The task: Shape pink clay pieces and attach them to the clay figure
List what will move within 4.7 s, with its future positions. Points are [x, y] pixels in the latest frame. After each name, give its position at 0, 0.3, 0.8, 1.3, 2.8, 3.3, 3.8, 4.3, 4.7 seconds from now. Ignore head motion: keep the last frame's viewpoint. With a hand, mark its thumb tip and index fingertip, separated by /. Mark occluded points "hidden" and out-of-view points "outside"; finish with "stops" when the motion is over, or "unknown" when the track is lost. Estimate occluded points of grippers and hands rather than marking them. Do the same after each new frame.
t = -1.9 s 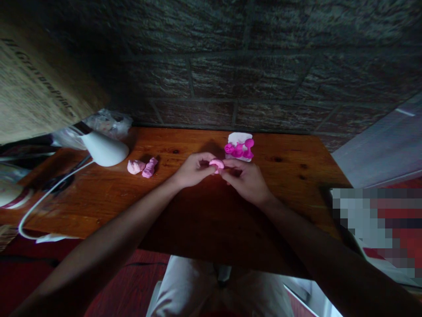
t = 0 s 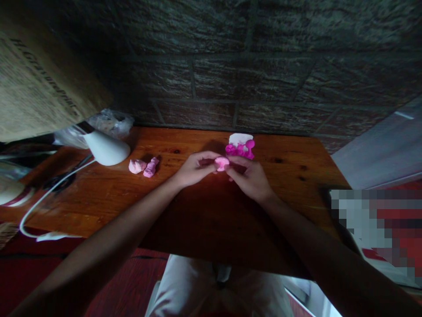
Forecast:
right hand: [225, 168]/[221, 161] [225, 168]/[222, 164] [228, 167]/[223, 165] [225, 170]/[221, 169] [228, 167]/[222, 163] [226, 165]/[222, 166] [224, 163]/[221, 163] [225, 159]/[220, 163] [225, 164]/[224, 155]

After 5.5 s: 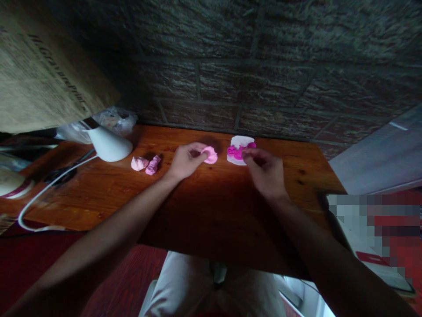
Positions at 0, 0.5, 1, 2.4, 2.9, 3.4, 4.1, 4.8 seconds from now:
tiny pink clay piece: hidden hidden hidden [224, 169] [220, 164] [216, 161] [219, 161] [222, 161]
left hand: [211, 155]/[211, 151] [205, 151]/[205, 152] [201, 139]/[203, 146] [225, 174]/[227, 167] [223, 163]/[223, 162] [227, 166]/[215, 166] [218, 154]/[222, 153] [222, 161]/[219, 160]
right hand: [242, 154]/[238, 154] [221, 171]/[220, 169] [219, 169]/[221, 176] [221, 170]/[220, 163] [225, 160]/[223, 163] [226, 161]/[223, 166] [221, 168]/[219, 172] [222, 167]/[221, 172]

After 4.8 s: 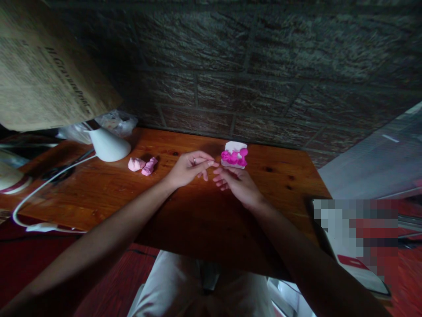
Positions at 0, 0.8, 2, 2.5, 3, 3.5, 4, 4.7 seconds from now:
tiny pink clay piece: [216, 164] [214, 170] [215, 166] [216, 166] [219, 172] [217, 174] [217, 175] [218, 171]
left hand: [215, 164]/[213, 162] [218, 165]/[208, 180] [217, 168]/[215, 172] [218, 167]/[216, 172] [221, 175]/[222, 175] [220, 176]/[219, 175] [219, 177]/[220, 171] [219, 178]/[221, 168]
right hand: [215, 169]/[214, 174] [211, 175]/[210, 168] [216, 168]/[213, 165] [216, 167]/[213, 167] [215, 169]/[214, 169] stops

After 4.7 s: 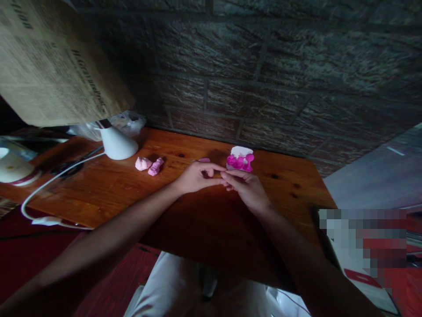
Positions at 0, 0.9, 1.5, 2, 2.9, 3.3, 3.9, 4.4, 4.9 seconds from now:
tiny pink clay piece: [224, 175] [223, 172] [222, 172] [221, 177] [224, 174] [222, 178] [216, 163] [218, 169] [221, 172]
left hand: [225, 182]/[226, 173] [220, 175]/[219, 168] [221, 175]/[220, 171] [220, 172]/[218, 172] [223, 177]/[223, 175] [224, 180]/[224, 179] [221, 168]/[219, 165] [222, 171]/[220, 174] [224, 173]/[224, 181]
right hand: [221, 175]/[218, 176] [219, 177]/[217, 172] [219, 178]/[217, 175] [218, 179]/[216, 176] [220, 178]/[219, 172] [219, 182]/[221, 169] [217, 186]/[215, 181] [221, 178]/[217, 177] [223, 172]/[220, 170]

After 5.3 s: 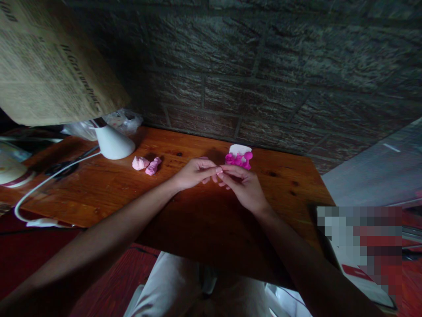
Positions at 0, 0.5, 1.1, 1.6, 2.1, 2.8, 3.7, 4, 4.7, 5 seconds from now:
left hand: [225, 171]/[219, 179] [223, 174]/[224, 173] [222, 172]/[222, 174] [222, 172]/[222, 173] [222, 173]/[220, 175] [222, 172]/[225, 172] [223, 172]/[223, 174] stops

